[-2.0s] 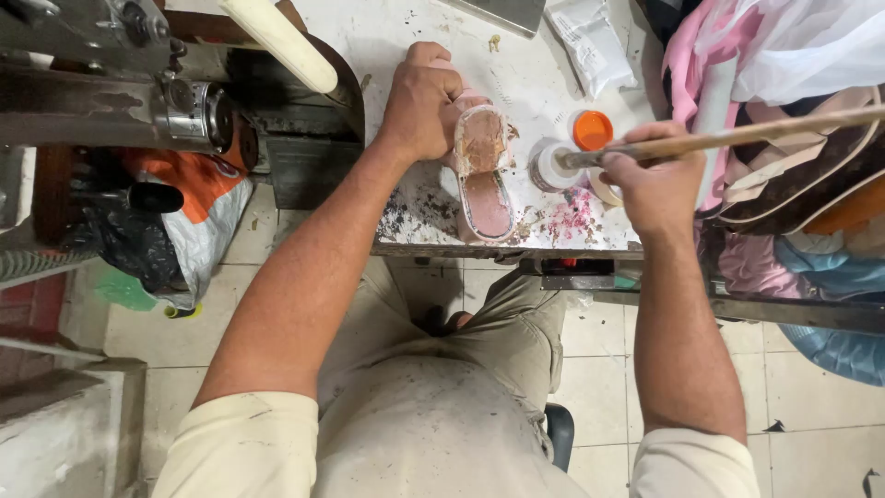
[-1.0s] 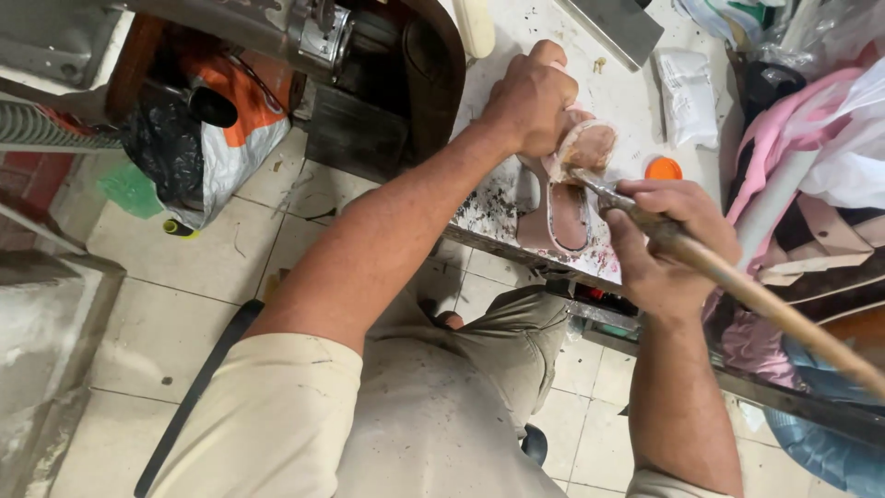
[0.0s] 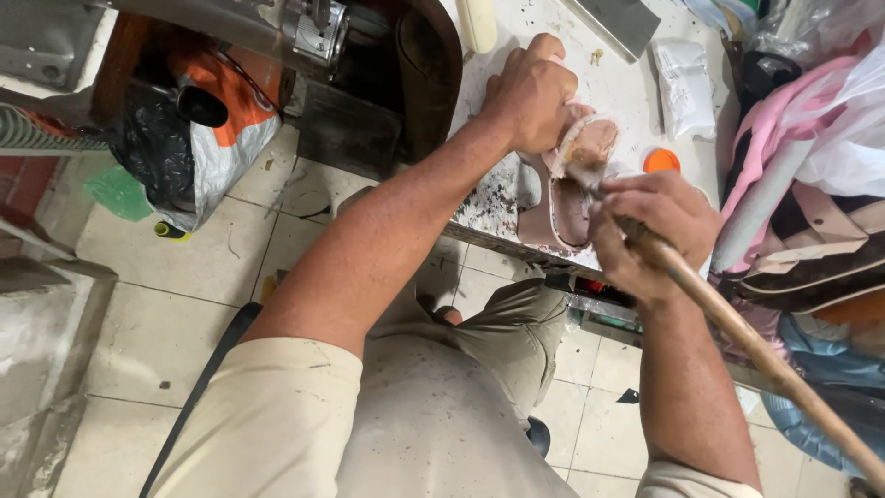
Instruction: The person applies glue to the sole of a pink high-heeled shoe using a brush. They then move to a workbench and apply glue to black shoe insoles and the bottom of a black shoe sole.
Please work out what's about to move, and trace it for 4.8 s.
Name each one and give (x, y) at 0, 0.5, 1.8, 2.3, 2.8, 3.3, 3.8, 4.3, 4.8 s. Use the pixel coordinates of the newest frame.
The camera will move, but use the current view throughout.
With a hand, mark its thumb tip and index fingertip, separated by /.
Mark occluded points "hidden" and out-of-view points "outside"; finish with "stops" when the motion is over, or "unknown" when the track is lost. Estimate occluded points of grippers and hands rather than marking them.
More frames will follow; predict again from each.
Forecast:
long wooden-handled glue brush: (712, 304) (721, 292) (722, 273) (746, 275) (744, 310) (753, 286) (743, 313) (738, 318) (748, 312)
left hand: (591, 113)/(556, 119) (592, 112)/(548, 117) (597, 111)/(544, 119) (569, 121)/(554, 116) (568, 115)/(548, 118) (536, 122)/(545, 118) (539, 122)/(543, 121) (534, 130)/(548, 117) (542, 120)/(540, 122)
right hand: (601, 209)/(603, 214) (590, 213)/(597, 220) (594, 200)/(601, 207) (628, 205)/(637, 213) (622, 213)/(630, 224) (630, 204)/(636, 210) (620, 210)/(627, 217) (625, 215)/(633, 227) (637, 202)/(648, 217)

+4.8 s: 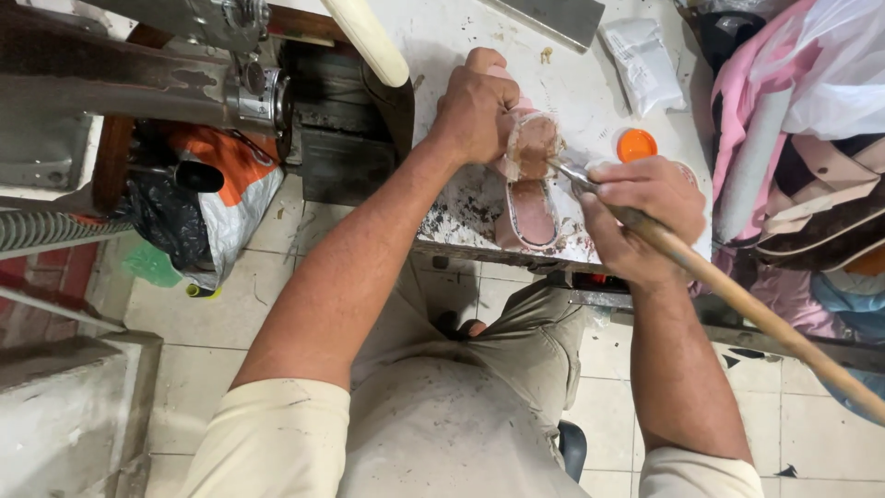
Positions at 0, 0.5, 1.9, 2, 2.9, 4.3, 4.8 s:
long wooden-handled glue brush: (716, 281) (696, 240) (777, 159) (777, 158) (768, 188) (659, 197) (665, 207)
left hand: (503, 125)/(497, 128) (533, 124)/(507, 125) (506, 127)/(504, 121) (502, 133)/(507, 120) (542, 113)/(504, 125) (546, 113)/(489, 119) (549, 114)/(490, 120)
right hand: (586, 189)/(599, 202) (552, 199)/(560, 199) (634, 179)/(635, 166) (631, 178)/(634, 165) (758, 184)/(773, 186) (556, 219)/(579, 202) (567, 233)/(586, 223)

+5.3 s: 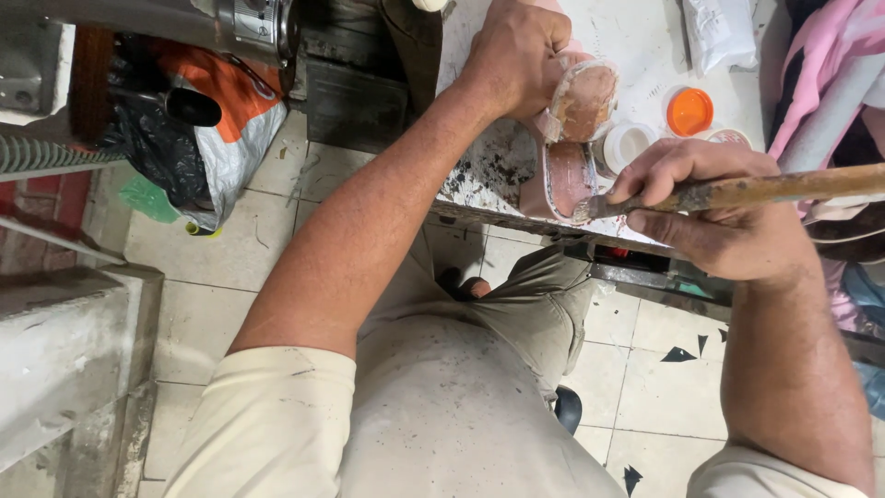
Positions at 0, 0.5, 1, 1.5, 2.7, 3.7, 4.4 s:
long wooden-handled glue brush: (747, 191) (760, 166) (761, 143) (757, 126) (779, 165) (770, 207) (764, 196)
left hand: (603, 59)/(532, 64) (599, 59)/(532, 66) (602, 67)/(541, 73) (594, 62)/(536, 73) (585, 60)/(545, 67) (587, 69)/(538, 75) (573, 69)/(537, 73)
right hand: (633, 219)/(649, 210) (610, 178)/(632, 168) (601, 161)/(621, 158) (587, 148)/(611, 147) (654, 155)/(678, 161) (632, 161)/(667, 162) (627, 213)/(647, 204)

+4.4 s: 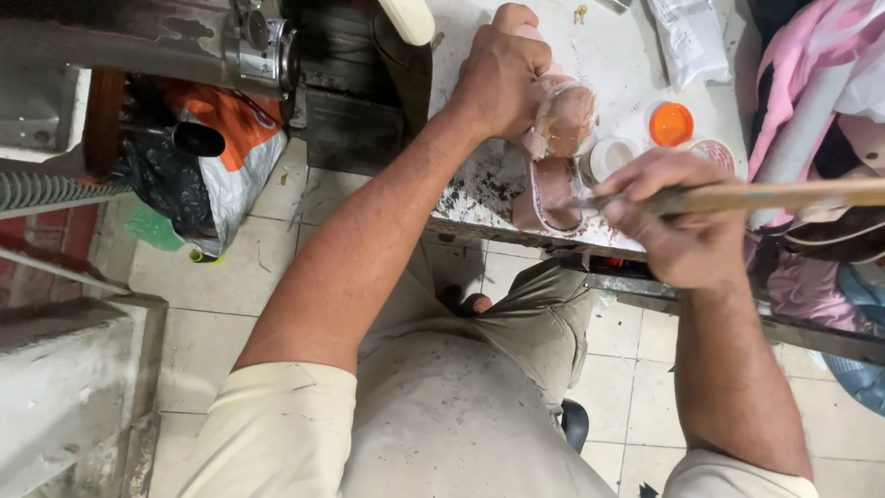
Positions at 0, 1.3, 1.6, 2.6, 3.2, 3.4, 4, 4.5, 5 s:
long wooden-handled glue brush: (740, 196) (799, 152) (790, 157) (736, 220) (737, 179) (737, 204) (733, 206) (733, 236) (758, 190)
left hand: (558, 88)/(524, 93) (553, 83)/(527, 93) (538, 92)/(525, 96) (567, 86)/(530, 93) (562, 79)/(522, 90) (553, 88)/(527, 95) (547, 87)/(522, 97) stops
right hand: (614, 219)/(632, 209) (642, 162)/(652, 149) (678, 157)/(706, 143) (602, 194)/(616, 189) (628, 145)/(641, 168) (636, 155)/(649, 178) (622, 155)/(646, 178) (604, 197)/(620, 189) (643, 211)/(648, 204)

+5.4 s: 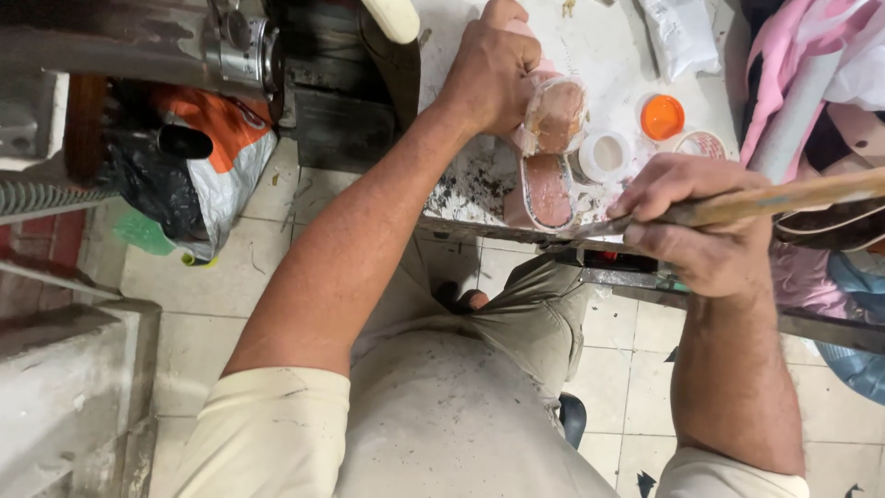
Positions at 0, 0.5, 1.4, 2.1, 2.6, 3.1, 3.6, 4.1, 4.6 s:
long wooden-handled glue brush: (747, 203) (734, 184) (735, 170) (748, 152) (715, 264) (807, 180) (787, 154) (811, 216) (710, 255)
left hand: (567, 81)/(509, 87) (581, 94)/(512, 89) (537, 79)/(516, 89) (517, 90)/(521, 86) (550, 86)/(520, 92) (534, 87)/(522, 92) (539, 82)/(517, 93) (531, 85)/(521, 94) (525, 90)/(519, 96)
right hand: (618, 224)/(630, 214) (618, 222)/(620, 216) (602, 192)/(608, 201) (636, 140)/(656, 145) (591, 184)/(584, 196) (677, 167)/(689, 155) (654, 149)/(671, 138) (763, 166)/(723, 167) (553, 154)/(564, 159)

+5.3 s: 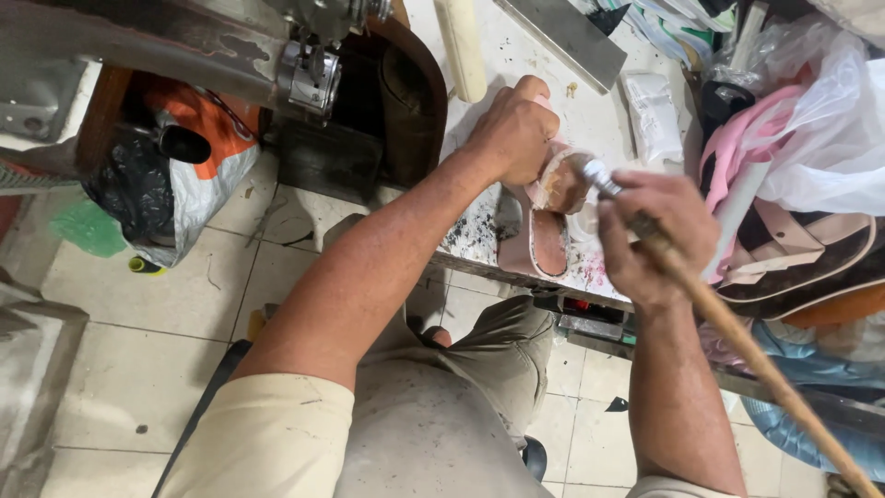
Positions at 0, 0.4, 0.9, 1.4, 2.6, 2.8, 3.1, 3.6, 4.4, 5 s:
long wooden-handled glue brush: (719, 318) (760, 255) (713, 343) (688, 323) (751, 283) (748, 266) (756, 244) (762, 258) (735, 304) (731, 318)
left hand: (533, 156)/(536, 158) (538, 160)/(537, 154) (539, 154)/(534, 154) (527, 141)/(532, 151) (551, 159)/(537, 157) (547, 158)/(537, 158) (538, 160)/(538, 153) (555, 153)/(534, 140) (536, 158)/(530, 156) (537, 154)/(530, 156)
right hand: (614, 203)/(625, 203) (621, 209)/(630, 214) (605, 211)/(605, 216) (575, 230)/(574, 231) (637, 213)/(637, 226) (633, 219)/(642, 222) (638, 204)/(656, 203) (641, 189)/(647, 199) (626, 235)/(628, 242) (613, 242)/(618, 249)

